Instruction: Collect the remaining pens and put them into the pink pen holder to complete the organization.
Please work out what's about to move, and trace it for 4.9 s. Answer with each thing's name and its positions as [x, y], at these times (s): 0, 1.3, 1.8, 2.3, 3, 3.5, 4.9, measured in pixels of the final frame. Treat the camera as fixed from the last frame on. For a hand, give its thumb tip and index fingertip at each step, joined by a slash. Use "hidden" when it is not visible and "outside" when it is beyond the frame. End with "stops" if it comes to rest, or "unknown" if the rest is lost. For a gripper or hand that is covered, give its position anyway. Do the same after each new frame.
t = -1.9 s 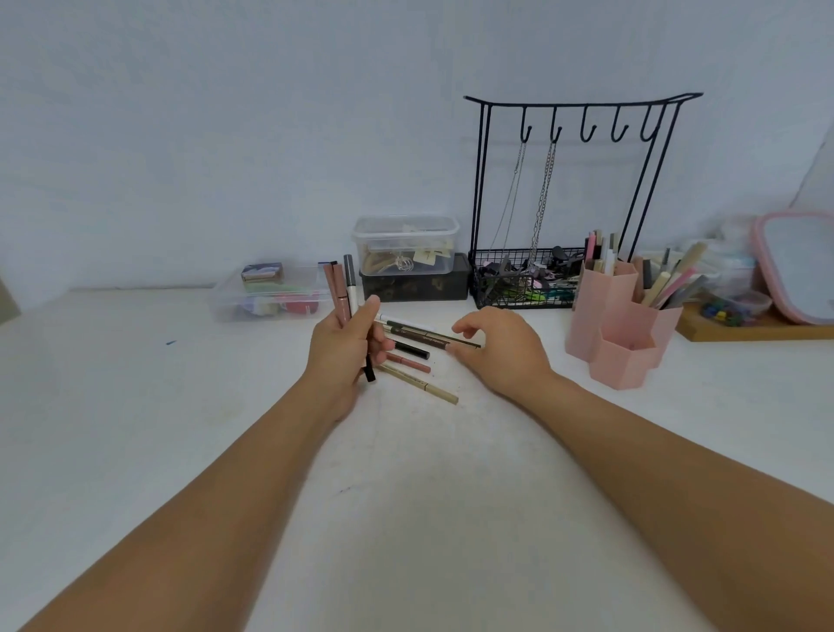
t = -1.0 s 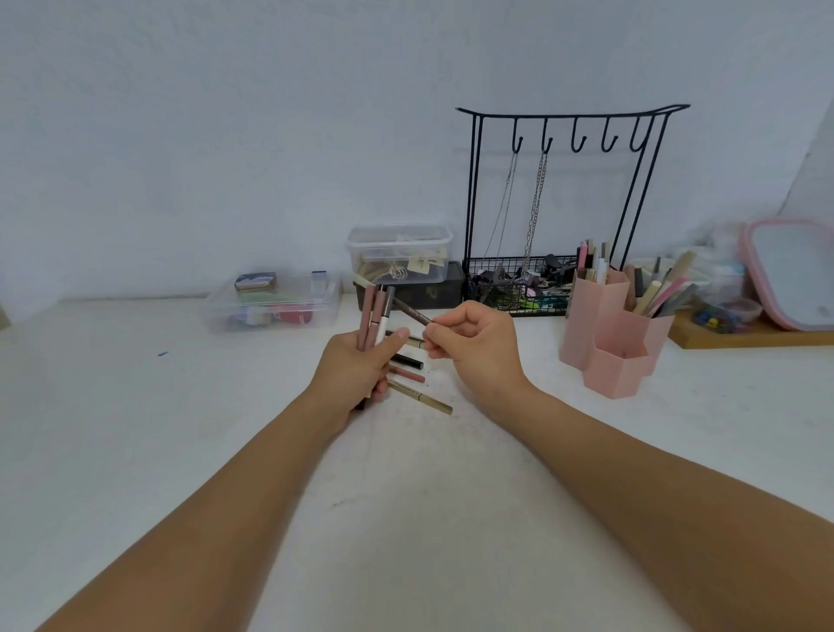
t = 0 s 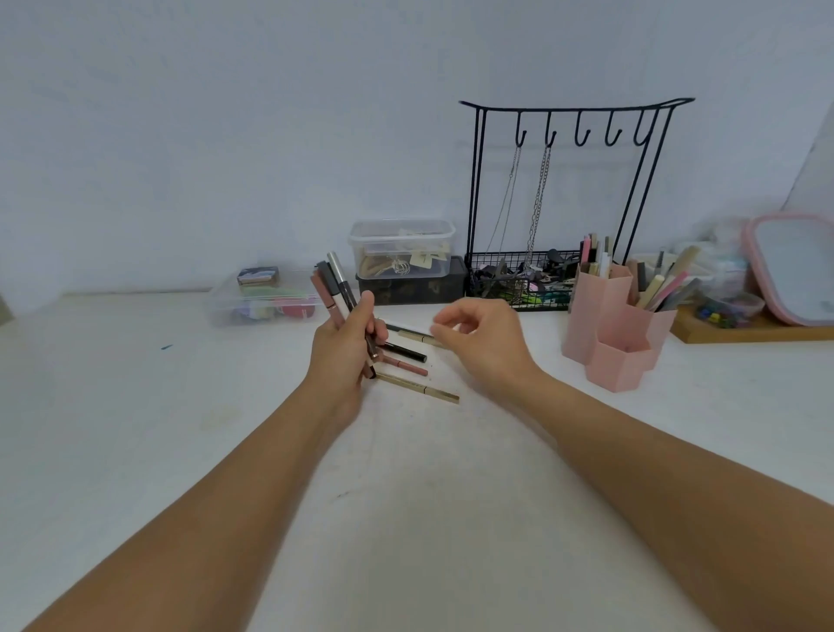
bunch of pens: [348, 317] [347, 319] [330, 313] [325, 325] [323, 324] [336, 320] [331, 322]
dark green pen: [427, 336] [353, 287] [330, 297] [329, 309] [326, 294] hidden hidden
white pen: hidden hidden hidden [406, 336] [421, 300] [348, 305] hidden
dusty pink pen: [390, 361] [390, 361] [390, 361] [390, 361] [390, 361] hidden [367, 281]
left hand: [371, 292]/[377, 328] [398, 294]/[386, 318] [359, 299]/[356, 318] [362, 317]/[354, 326] [352, 295]/[338, 333] [397, 306]/[377, 315] [382, 288]/[371, 324]
right hand: [435, 325]/[433, 324] [384, 340]/[378, 348] [425, 335]/[418, 327] [425, 340]/[425, 364] [457, 317]/[451, 312] [369, 349]/[369, 340] [394, 324]/[390, 329]

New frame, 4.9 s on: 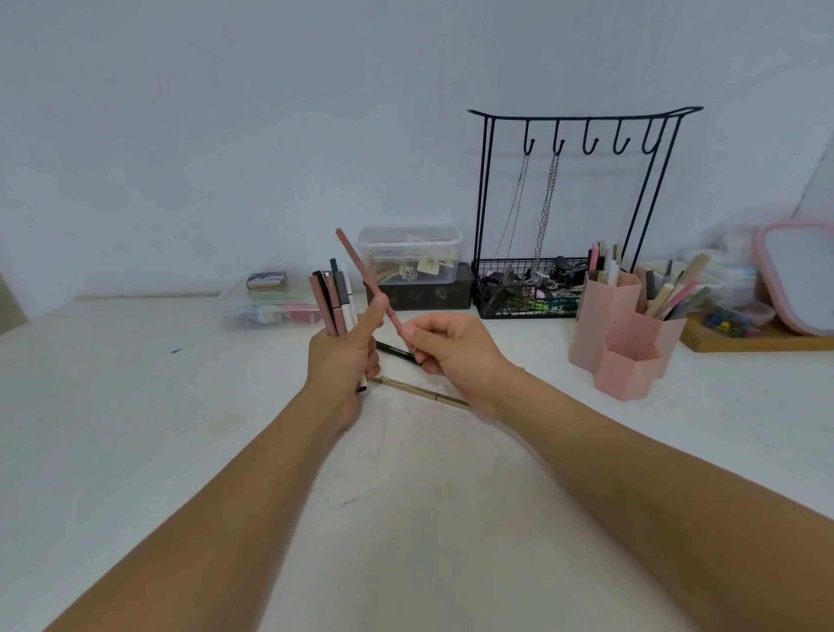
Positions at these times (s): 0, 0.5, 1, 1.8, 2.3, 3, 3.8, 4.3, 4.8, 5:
bunch of pens: [340, 328] [346, 328] [340, 327] [339, 330] [342, 327] [357, 335] [372, 341] [332, 331] [347, 335] [358, 336]
dusty pink pen: [375, 288] [338, 313] [343, 315] [344, 327] [346, 325] [362, 333] hidden hidden hidden hidden
black pen: [394, 351] [394, 351] [393, 350] [367, 306] [355, 320] [372, 332] hidden hidden hidden hidden
slim gold pen: [477, 362] [477, 362] [477, 362] [477, 362] [477, 362] [419, 319] [392, 352] [359, 343] [365, 348] hidden
gold pen with dark bands: [421, 392] [421, 392] [421, 392] [421, 392] [421, 392] [421, 392] [421, 392] [421, 392] [424, 386] [427, 370]
left hand: [390, 294]/[379, 330] [386, 308]/[369, 337] [379, 306]/[362, 330] [360, 295]/[379, 317] [367, 296]/[365, 313] [387, 306]/[378, 327] [391, 311]/[404, 339] [357, 296]/[353, 324] [379, 308]/[362, 332] [389, 308]/[372, 333]
right hand: [402, 330]/[398, 335] [376, 373]/[380, 374] [420, 362]/[426, 358] [390, 351]/[388, 355] [416, 331]/[422, 339] [408, 322]/[410, 328] [388, 354]/[385, 346] [385, 352]/[377, 340] [417, 389]/[428, 390] [419, 372]/[439, 385]

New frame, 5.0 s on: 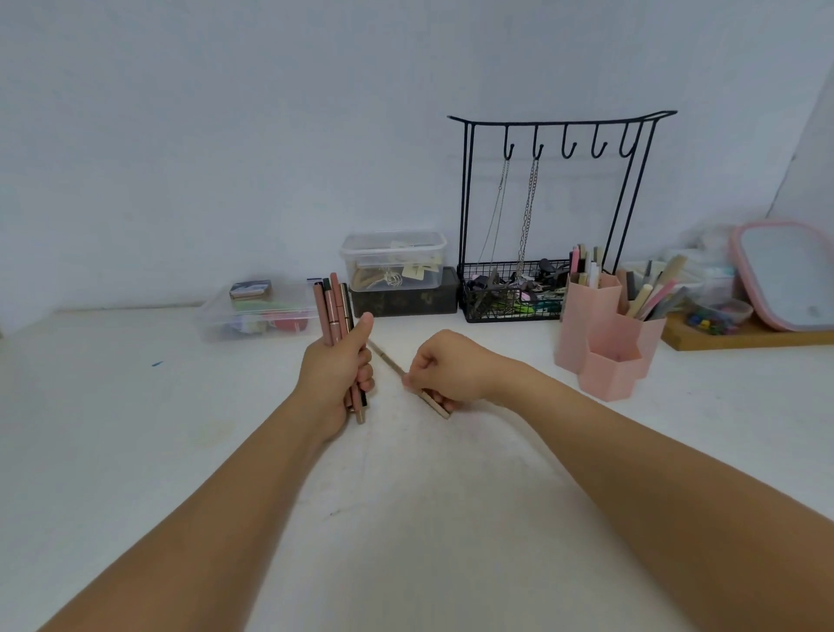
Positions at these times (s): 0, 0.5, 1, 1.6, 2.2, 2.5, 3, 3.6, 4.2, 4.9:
bunch of pens: [343, 344] [353, 345] [355, 346] [357, 343] [394, 352] [399, 354] [415, 350] [413, 347] [484, 345] [559, 319]
gold pen with dark bands: [408, 378] [369, 341] [368, 346] hidden hidden hidden hidden hidden hidden hidden
pink hexagonal pen holder: [609, 337] [609, 337] [609, 337] [609, 337] [609, 337] [609, 337] [609, 337] [516, 339] [460, 349] [477, 350]
left hand: [373, 315]/[356, 341] [381, 303]/[390, 343] [395, 320]/[396, 342] [398, 328]/[382, 349] [417, 374]/[426, 368] [425, 374]/[421, 323] [447, 357]/[433, 373] [447, 348]/[431, 373] [479, 379]/[487, 332] [500, 384]/[461, 304]
right hand: [405, 379]/[425, 391] [373, 347]/[375, 352] [372, 362]/[375, 363] [384, 353]/[387, 286] [366, 331]/[376, 270] [374, 332]/[371, 295] [531, 301]/[561, 306] [510, 359]/[514, 387] [435, 352]/[441, 319] [551, 294]/[566, 313]

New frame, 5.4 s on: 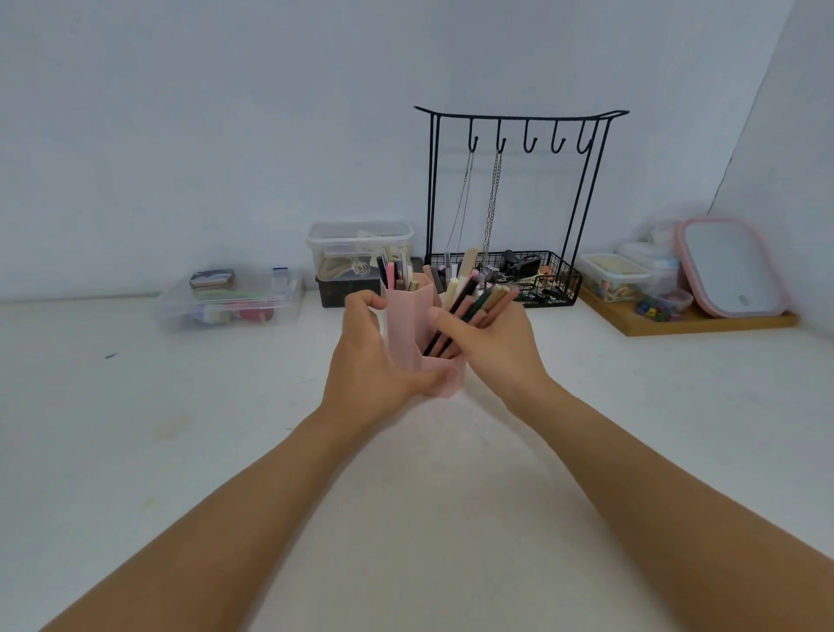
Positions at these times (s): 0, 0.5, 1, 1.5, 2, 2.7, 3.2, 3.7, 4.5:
bunch of pens: [464, 323] [450, 318] [470, 316] [465, 318] [456, 324] [463, 330] [467, 326] [461, 325] [499, 289]
pink hexagonal pen holder: [425, 343] [423, 338] [437, 340] [432, 339] [438, 341] [446, 342] [449, 343] [440, 339] [478, 302]
left hand: [454, 375]/[387, 310] [456, 377]/[397, 297] [461, 383]/[411, 295] [458, 382]/[405, 292] [466, 384]/[415, 289] [441, 336]/[432, 325] [454, 326]/[451, 277] [428, 351]/[411, 326] [436, 352]/[430, 319]
right hand: [434, 314]/[443, 312] [424, 327]/[467, 289] [426, 324]/[447, 303] [439, 319]/[447, 307] [440, 281]/[439, 290] [429, 322]/[466, 284] [438, 311]/[458, 300] [435, 358]/[460, 309] [484, 317]/[493, 297]

